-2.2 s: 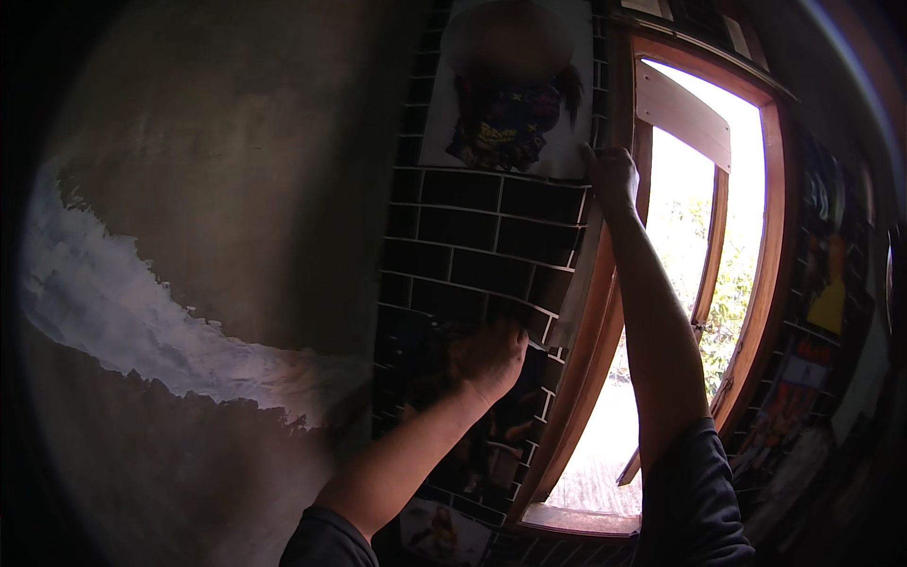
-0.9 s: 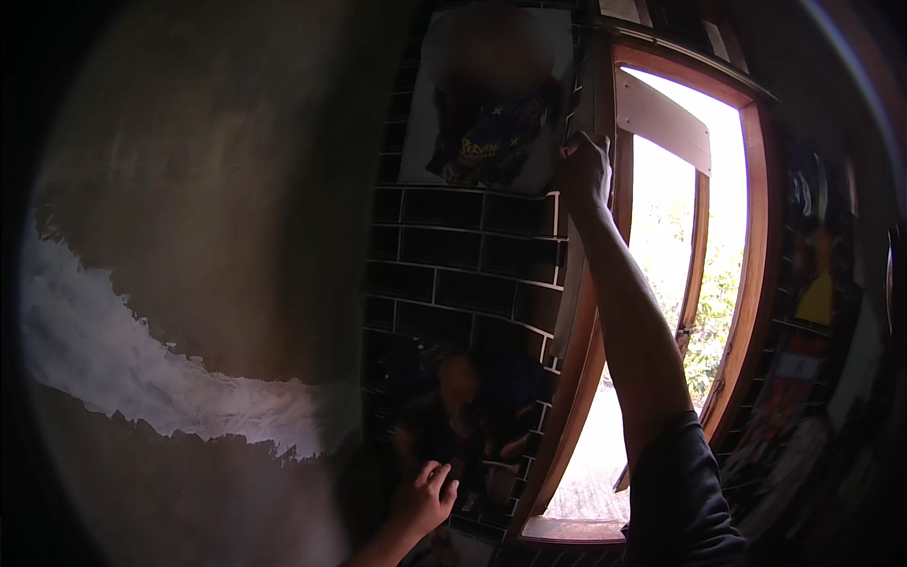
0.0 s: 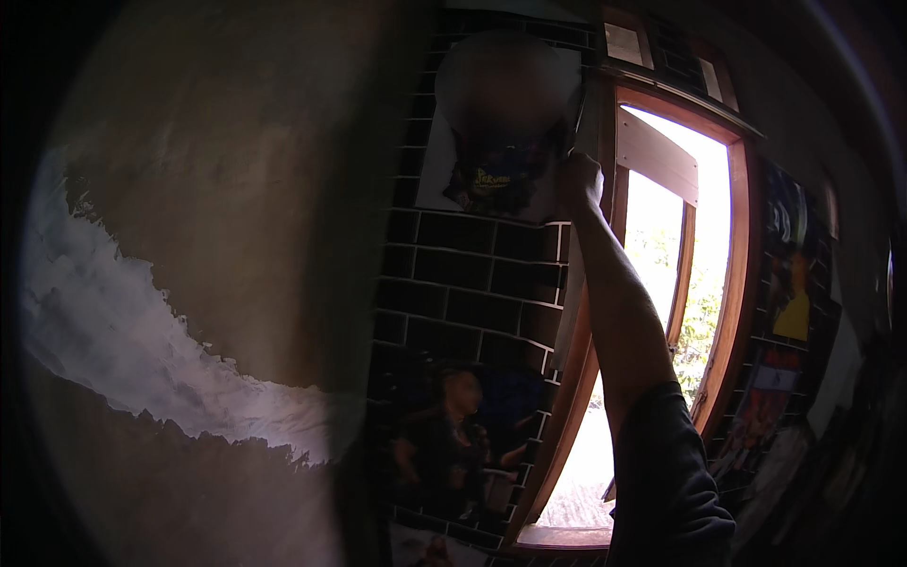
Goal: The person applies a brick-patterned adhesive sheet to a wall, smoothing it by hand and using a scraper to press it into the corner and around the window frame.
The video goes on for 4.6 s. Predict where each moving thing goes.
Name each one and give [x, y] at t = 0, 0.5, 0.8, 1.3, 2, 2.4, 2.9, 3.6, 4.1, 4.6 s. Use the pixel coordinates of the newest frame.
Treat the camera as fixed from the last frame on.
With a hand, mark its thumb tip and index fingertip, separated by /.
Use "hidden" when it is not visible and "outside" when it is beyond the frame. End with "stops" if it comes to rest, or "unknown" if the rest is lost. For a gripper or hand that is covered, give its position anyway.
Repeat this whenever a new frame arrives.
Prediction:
right hand: [564, 158]/[567, 164] [558, 154]/[564, 165] [568, 159]/[570, 170] [570, 149]/[593, 156] [553, 141]/[562, 147] [549, 142]/[552, 146] [552, 137]/[563, 139] [550, 134]/[558, 137] [551, 134]/[551, 137] [562, 113]/[579, 127]

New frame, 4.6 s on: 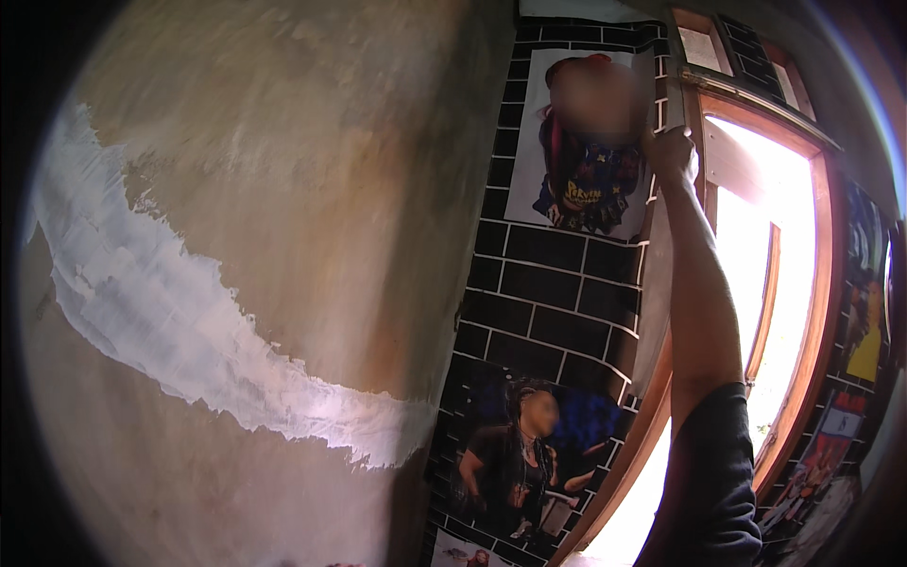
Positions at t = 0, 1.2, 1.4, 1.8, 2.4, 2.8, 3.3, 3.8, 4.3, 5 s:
right hand: [647, 125]/[665, 141] [634, 87]/[640, 93] [628, 91]/[631, 94] [621, 95]/[623, 96] [613, 100]/[613, 101] [617, 100]/[616, 100] [608, 103]/[608, 99] [602, 104]/[602, 99] [594, 109]/[594, 107] [602, 122]/[601, 113]

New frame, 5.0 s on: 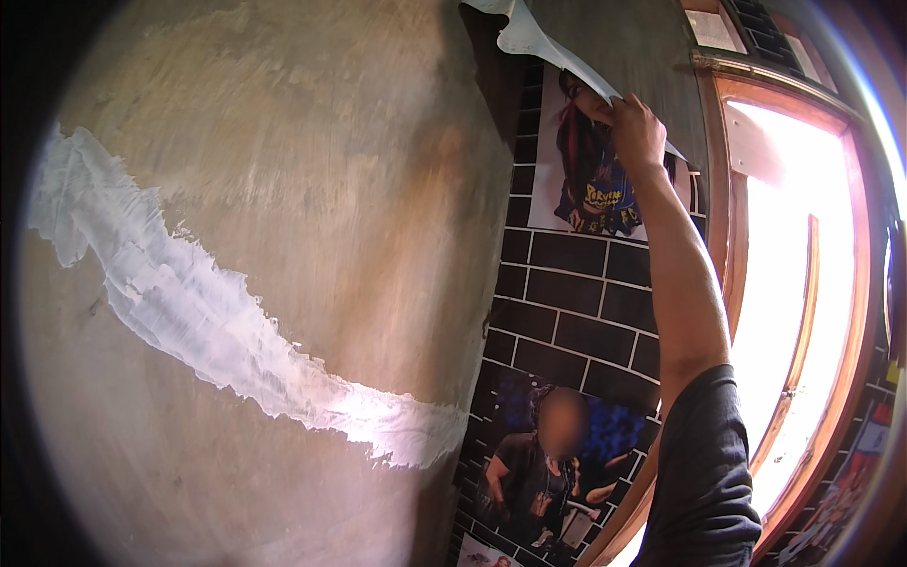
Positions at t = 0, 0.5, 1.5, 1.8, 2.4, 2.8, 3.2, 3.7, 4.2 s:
black brick-patterned wallpaper sheet: [578, 281] [575, 283] [584, 287] [588, 289] [579, 284] [567, 279] [558, 281] [570, 287] [567, 284]
left hand: outside outside [421, 134]/[396, 147] [418, 86]/[386, 97] [351, 84]/[340, 94] [210, 303]/[212, 277] [135, 373]/[140, 353] [219, 367]/[225, 356] [469, 29]/[419, 69]
right hand: [618, 118]/[616, 109] [616, 116]/[610, 110] [621, 107]/[619, 99] [625, 101]/[645, 72] [632, 81]/[655, 67] [528, 63]/[534, 59] [558, 34]/[567, 29] [586, 70]/[594, 68] [562, 126]/[566, 127]

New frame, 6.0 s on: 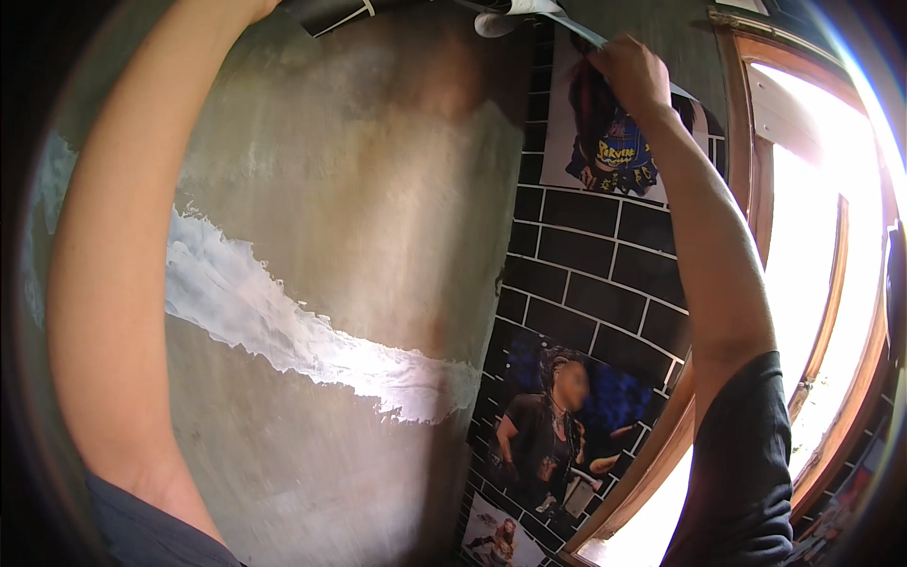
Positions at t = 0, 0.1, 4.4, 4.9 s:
black brick-patterned wallpaper sheet: [595, 252] [599, 252] [450, 192] [445, 310]
right hand: [605, 57]/[610, 58] [601, 55]/[609, 57] [525, 212]/[517, 162] [532, 401]/[548, 344]

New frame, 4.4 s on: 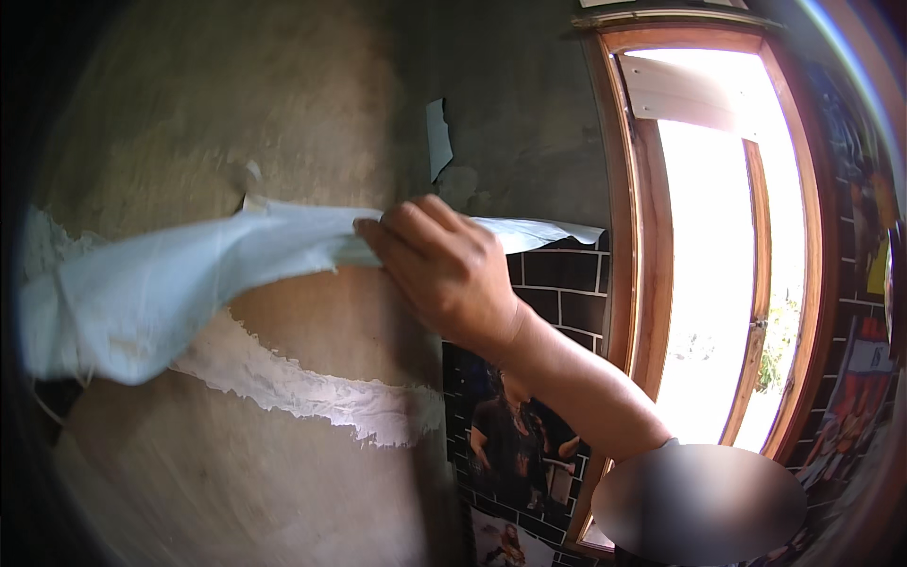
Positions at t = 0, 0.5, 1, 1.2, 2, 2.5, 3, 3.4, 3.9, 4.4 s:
black brick-patterned wallpaper sheet: [361, 248] [376, 336] [447, 409] [466, 403] [522, 368] [506, 353] stops
small white wallpaper scrap: [438, 137] [438, 137] [438, 137] [438, 137] [438, 137] [438, 137] [438, 137] [440, 139] [402, 192] [400, 255]
right hand: [389, 252]/[371, 225] [425, 375]/[408, 328] [504, 433]/[478, 424] [527, 440]/[499, 437] [582, 435]/[572, 428] [528, 289]/[525, 284] [453, 138]/[477, 139] [453, 155]/[465, 158] [429, 199]/[433, 205] [433, 271]/[440, 280]

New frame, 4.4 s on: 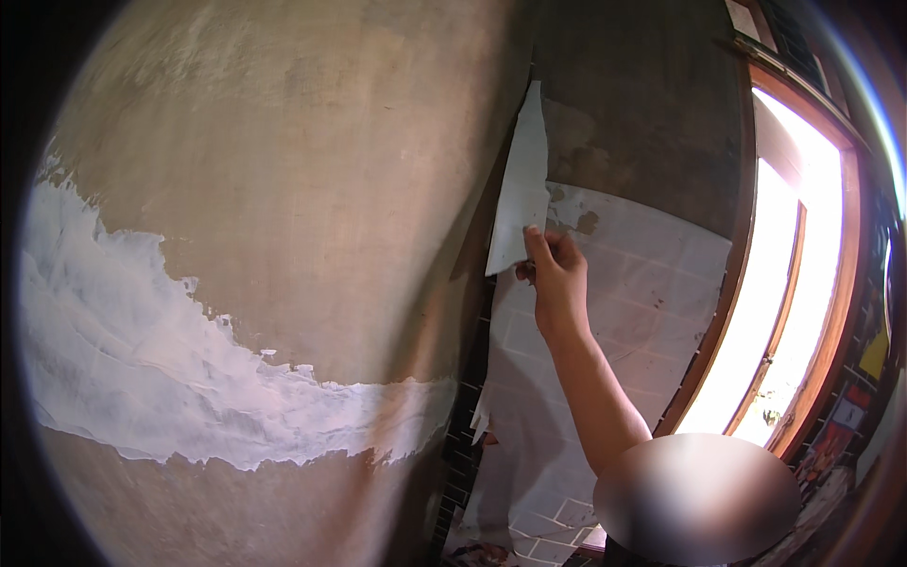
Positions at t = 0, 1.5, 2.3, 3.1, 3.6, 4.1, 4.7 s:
small white wallpaper scrap: [520, 191] [393, 543] hidden hidden [390, 531] [386, 541] [454, 565]
left hand: outside [370, 557]/[363, 553] [374, 552]/[360, 541] [371, 553]/[360, 540] [363, 551]/[353, 538] [373, 548]/[365, 532] [438, 565]/[432, 543]
right hand: [533, 227]/[529, 240] [556, 169]/[555, 173] [531, 94]/[537, 92] [540, 97]/[543, 102] [580, 123]/[591, 122] [678, 393]/[692, 383] [643, 424]/[657, 419]

